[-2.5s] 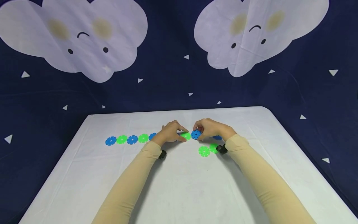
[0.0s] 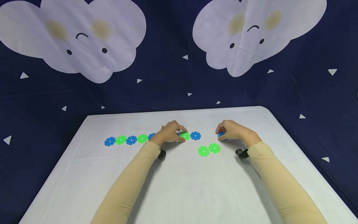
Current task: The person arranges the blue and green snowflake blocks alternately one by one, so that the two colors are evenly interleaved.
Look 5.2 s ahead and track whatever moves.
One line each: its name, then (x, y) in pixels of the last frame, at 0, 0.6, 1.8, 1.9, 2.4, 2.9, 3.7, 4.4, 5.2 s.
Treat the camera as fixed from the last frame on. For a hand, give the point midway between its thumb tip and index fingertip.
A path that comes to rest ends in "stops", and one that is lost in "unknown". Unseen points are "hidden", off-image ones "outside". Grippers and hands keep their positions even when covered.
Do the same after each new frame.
green snowflake block: (204, 151) (204, 151) (204, 151) (203, 151) (204, 151) (204, 150) (206, 141) (209, 134) (207, 135)
left hand: (187, 138) (192, 135) (196, 136) stops
right hand: (218, 138) (212, 139) (203, 152) (203, 152) (204, 153) (203, 153) (205, 143) (207, 135) (206, 137)

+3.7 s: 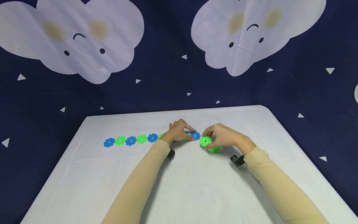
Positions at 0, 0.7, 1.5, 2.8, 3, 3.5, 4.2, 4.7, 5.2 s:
green snowflake block: (205, 141) (208, 134) (206, 135) stops
left hand: (196, 136) (195, 136) (196, 136) (196, 137) (196, 136) (196, 137) (201, 135) (204, 136) (207, 135)
right hand: (205, 144) (207, 135) (205, 137) (205, 137) (206, 135) (222, 134) (225, 137) stops

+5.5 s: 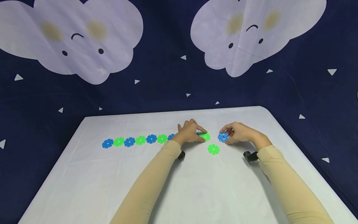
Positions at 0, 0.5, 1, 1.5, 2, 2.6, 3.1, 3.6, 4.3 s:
blue snowflake block: (223, 137) (220, 134) (217, 135) stops
right hand: (224, 139) (220, 136) (216, 137) (215, 138) (217, 136) (216, 149) (216, 152) (219, 153) (219, 152)

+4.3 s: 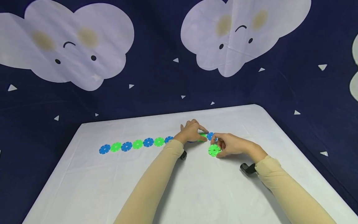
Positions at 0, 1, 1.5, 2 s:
green snowflake block: (214, 150) (226, 137) (228, 135) (224, 135)
right hand: (215, 152) (226, 140) (228, 137) (224, 137)

